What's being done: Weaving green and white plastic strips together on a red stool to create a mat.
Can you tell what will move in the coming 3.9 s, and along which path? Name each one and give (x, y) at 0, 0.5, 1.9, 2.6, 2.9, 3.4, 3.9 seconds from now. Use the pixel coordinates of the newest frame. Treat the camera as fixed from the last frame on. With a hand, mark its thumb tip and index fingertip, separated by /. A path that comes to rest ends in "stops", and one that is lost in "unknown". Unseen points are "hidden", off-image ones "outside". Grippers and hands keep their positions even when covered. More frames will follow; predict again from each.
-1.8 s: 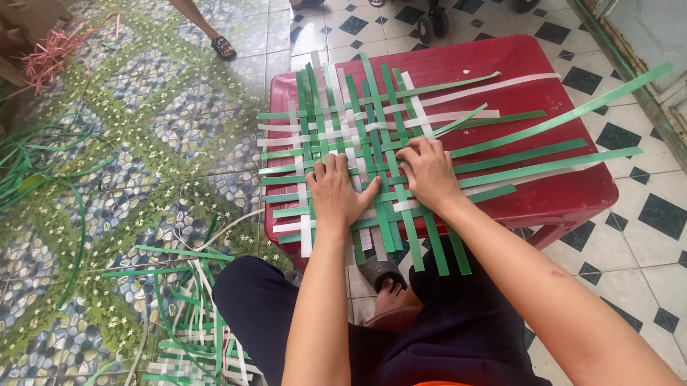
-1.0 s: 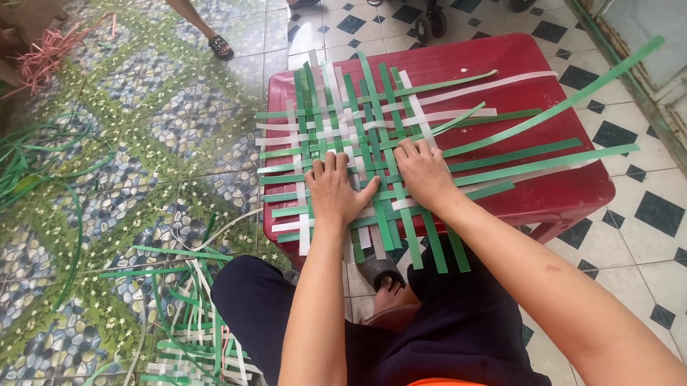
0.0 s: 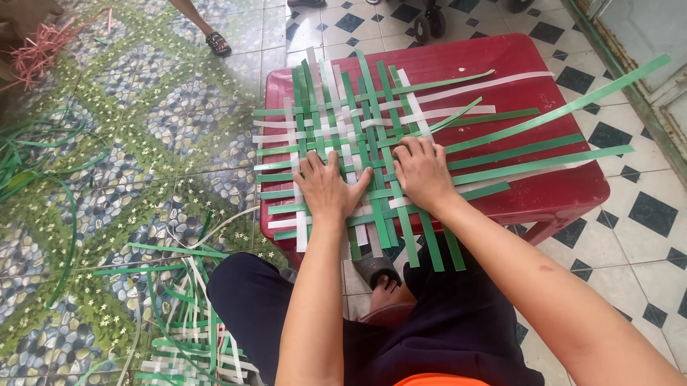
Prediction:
left hand: (371, 173)/(335, 166) (372, 173)/(338, 165) (382, 168)/(358, 146) (387, 157)/(361, 148) (369, 152)/(361, 150) (364, 161)/(361, 130) (375, 160)/(369, 130)
right hand: (395, 164)/(397, 157) (397, 163)/(399, 158) (404, 160)/(408, 135) (397, 153)/(398, 144) (397, 151)/(396, 148) (396, 152)/(385, 129) (392, 146)/(381, 130)

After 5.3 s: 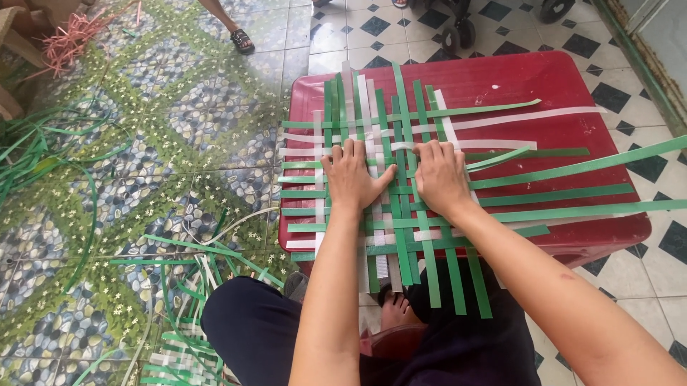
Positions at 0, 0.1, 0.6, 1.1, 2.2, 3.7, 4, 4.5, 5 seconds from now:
left hand: (397, 171)/(363, 158) (397, 172)/(364, 160) (395, 171)/(361, 137) (393, 170)/(360, 140) (401, 163)/(368, 149) (410, 155)/(375, 136) (400, 156)/(373, 140) (397, 153)/(367, 142) (396, 153)/(369, 146)
right hand: (424, 168)/(416, 153) (424, 168)/(416, 154) (423, 171)/(410, 138) (423, 168)/(411, 146) (424, 171)/(411, 139) (419, 152)/(406, 126) (414, 150)/(408, 135) (401, 162)/(408, 139) (398, 168)/(410, 144)

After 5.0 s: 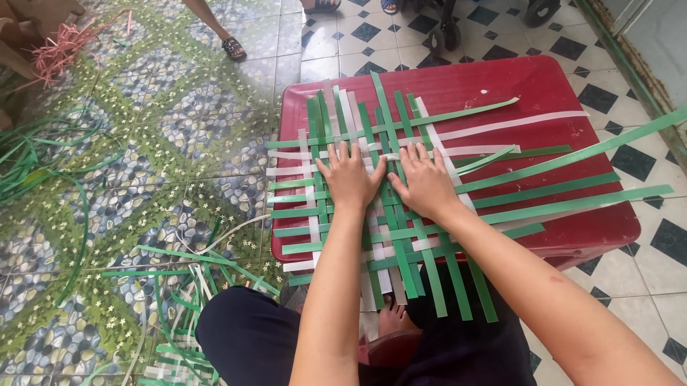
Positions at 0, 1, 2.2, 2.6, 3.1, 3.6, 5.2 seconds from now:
left hand: (386, 161)/(359, 155) (386, 163)/(359, 145) (386, 162)/(358, 144) (386, 163)/(359, 144) (386, 163)/(358, 145) (386, 164)/(359, 145) (425, 222)/(390, 190)
right hand: (388, 176)/(400, 152) (437, 193)/(457, 158) (497, 158)/(504, 149) (500, 151)/(511, 150) (546, 148)/(514, 155) (531, 149)/(513, 141) (505, 159)/(495, 162)

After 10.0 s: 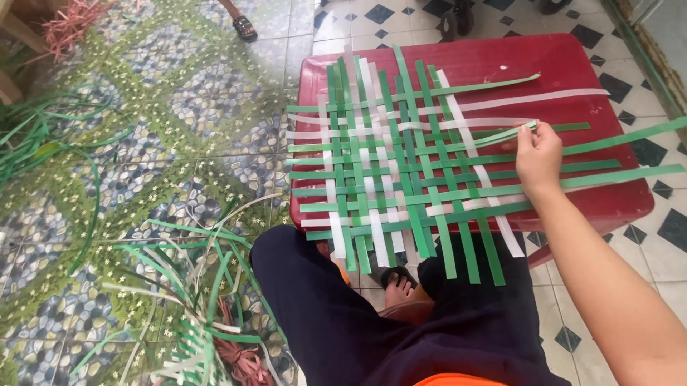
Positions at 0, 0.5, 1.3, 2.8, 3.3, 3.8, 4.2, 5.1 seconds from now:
white plastic strip: hidden (43, 361) (608, 199) (641, 301) (589, 255) (554, 224) (532, 204) (658, 288)
right hand: (524, 127)/(516, 135) (523, 128)/(514, 132) (655, 154)/(599, 160) outside/(680, 279) unknown

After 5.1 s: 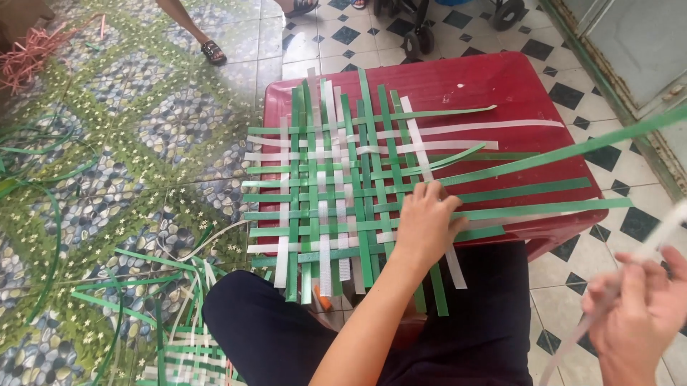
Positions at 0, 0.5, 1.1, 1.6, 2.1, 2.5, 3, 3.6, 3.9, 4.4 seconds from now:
loose green and white strip weave: (355, 184) (356, 185) (356, 185) (354, 184) (354, 185) (355, 184) (356, 185) (357, 183) (360, 184) (372, 181)
white plastic strip: (612, 295) (617, 334) (612, 255) (573, 243) (532, 284) (554, 262) (585, 231) (503, 259) (490, 246) (495, 244)
left hand: (464, 219)/(454, 208) (464, 223)/(461, 212) (462, 216)/(460, 210) (462, 216)/(461, 210) (462, 220)/(470, 189) (464, 219)/(465, 196) (464, 219)/(464, 196) (473, 218)/(464, 198) (466, 220)/(461, 195) (447, 211)/(439, 177)
right hand: (627, 264)/(650, 248) (618, 327)/(631, 315) (626, 237)/(630, 240) (572, 227)/(581, 214) (549, 258)/(550, 258) (571, 248)/(570, 245) (590, 222)/(595, 221) (501, 224)/(507, 220) (478, 244)/(507, 216) (484, 243)/(495, 216)

